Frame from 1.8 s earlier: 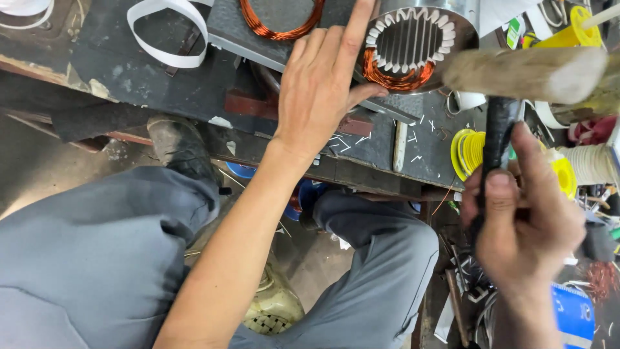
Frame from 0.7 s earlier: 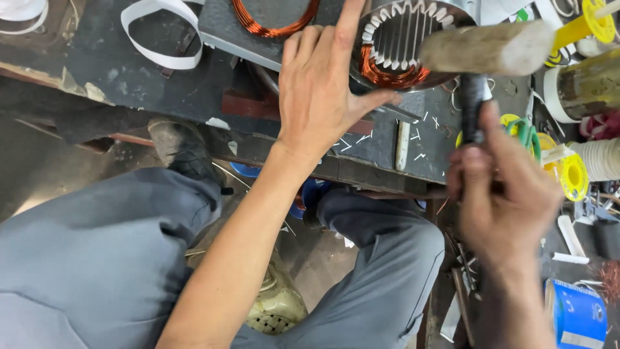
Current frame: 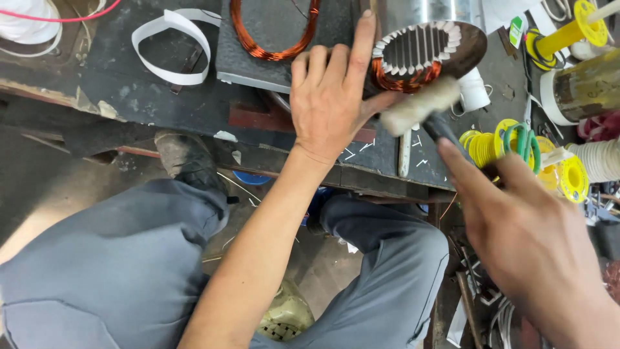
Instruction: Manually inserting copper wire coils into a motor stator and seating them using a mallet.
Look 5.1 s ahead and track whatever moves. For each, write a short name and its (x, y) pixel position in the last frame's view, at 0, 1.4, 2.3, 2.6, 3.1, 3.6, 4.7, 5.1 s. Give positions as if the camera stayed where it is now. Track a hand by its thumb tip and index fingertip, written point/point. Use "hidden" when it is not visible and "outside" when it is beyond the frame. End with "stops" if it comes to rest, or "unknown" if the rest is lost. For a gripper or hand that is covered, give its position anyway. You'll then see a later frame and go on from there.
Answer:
mallet with black handle: (441, 134) (403, 144) (446, 118) (487, 142) (442, 120) stops
steel cylindrical motor stator: (426, 29) (426, 43) (431, 37) (424, 42) (424, 34) (426, 31) (415, 38) (393, 57)
gray square turntable plate: (276, 60) (276, 60) (276, 60) (276, 60) (276, 60) (276, 60) (312, 58) (323, 114)
loose copper wire coil: (274, 24) (274, 24) (274, 24) (274, 24) (274, 24) (274, 24) outside (464, 22)
left hand: (411, 90)/(365, 18) (415, 78)/outside (414, 96)/(371, 3) (403, 90)/(366, 5) (394, 81)/(389, 90) (402, 70)/(388, 76) (365, 89)/(341, 40) (304, 49)/(301, 72)
right hand: (464, 195)/(448, 138) (423, 158)/(414, 142) (429, 148)/(457, 119) (473, 162)/(499, 135) (441, 101)/(441, 95) (401, 85)/(419, 77) (486, 14)/(467, 2) (408, 136)/(409, 143)

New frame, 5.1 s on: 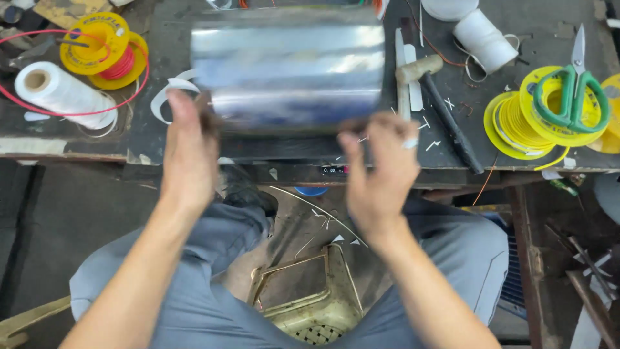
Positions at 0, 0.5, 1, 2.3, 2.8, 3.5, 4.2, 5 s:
mallet with black handle: (436, 102) (436, 102) (436, 102) (361, 153) (329, 136) (292, 137) (275, 144) (322, 154)
steel cylindrical motor stator: (288, 73) (232, 82) (242, 71) (253, 55) (252, 61) (260, 64) (260, 72) (251, 58)
gray square turntable plate: (291, 131) (323, 70) (325, 64) stops
loose copper wire coil: (373, 8) (342, 54) stops
left hand: (188, 98)/(244, 104) (130, 52)/(164, 66) (132, 29)/(146, 40) (266, 115)/(167, 76) (266, 116)/(169, 80) (250, 123)/(180, 78) (261, 126)/(172, 85) (253, 98)/(175, 76)
right hand: (347, 135)/(358, 141) (312, 126)/(298, 117) (273, 111)/(273, 121) (338, 178)/(338, 189) (334, 170)/(341, 136) (299, 177)/(297, 190) (294, 181)/(290, 189) (327, 163)/(338, 132)

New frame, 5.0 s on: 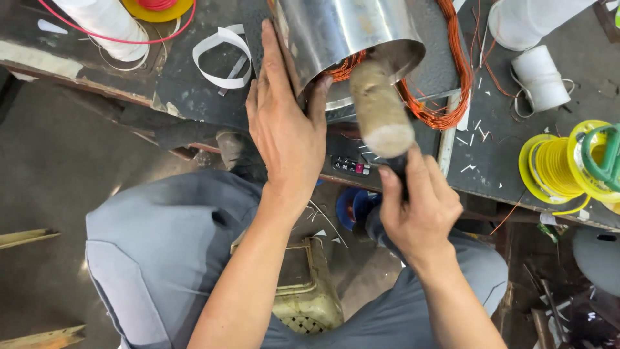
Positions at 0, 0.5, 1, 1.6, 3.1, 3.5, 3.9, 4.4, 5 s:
mallet with black handle: (392, 155) (436, 166) (499, 112) stops
steel cylindrical motor stator: (344, 34) (339, 35) (339, 26) (338, 25) (396, 37) (457, 46) (451, 43) (453, 41) (448, 40)
gray square turntable plate: (426, 63) (426, 63) (426, 63) (426, 63) (374, 122) (394, 133) (397, 139) (360, 41) (344, 46)
loose copper wire coil: (434, 60) (434, 60) (434, 60) (434, 60) (508, 51) outside outside stops
left hand: (324, 77)/(260, 30) (328, 78)/(259, 28) (313, 88)/(258, 15) (301, 66)/(261, 5) (340, 103)/(281, 28) (346, 134)/(325, 80) (350, 96)/(338, 109) (368, 99)/(350, 114) (374, 107)/(365, 120)
right hand: (386, 165)/(406, 135) (429, 182)/(433, 173) (496, 129)/(505, 109) (355, 97)/(339, 79) (439, 141)/(427, 98) (503, 94)/(493, 84) (530, 85)/(519, 67) (530, 61)/(507, 60) (525, 53)/(483, 28)

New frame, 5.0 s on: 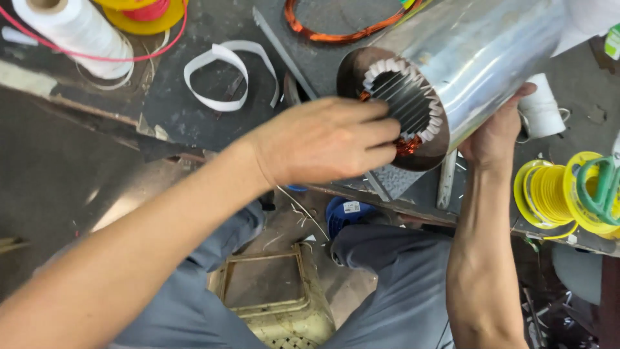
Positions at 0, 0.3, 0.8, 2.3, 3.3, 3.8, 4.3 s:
steel cylindrical motor stator: (455, 73) (444, 80) (332, 72) (315, 69) (313, 62) (341, 62) (379, 62)
gray square turntable plate: (344, 63) (398, 158) (455, 121) (501, 135) stops
loose copper wire coil: (349, 15) (330, 17) (495, 98) stops
flat white plastic stick: (496, 159) (496, 159) (496, 159) (496, 159) (526, 133) (533, 276) outside
left hand: (382, 141)/(372, 154) (336, 159)/(353, 144) (254, 50)/(255, 60) outside/(190, 8) outside/(214, 15) unknown
right hand: (530, 89)/(484, 54) (497, 127)/(470, 111) (351, 209)/(380, 167) (469, 120)/(471, 107) (476, 109)/(494, 102) (426, 217)/(407, 213) (539, 226)/(507, 218)

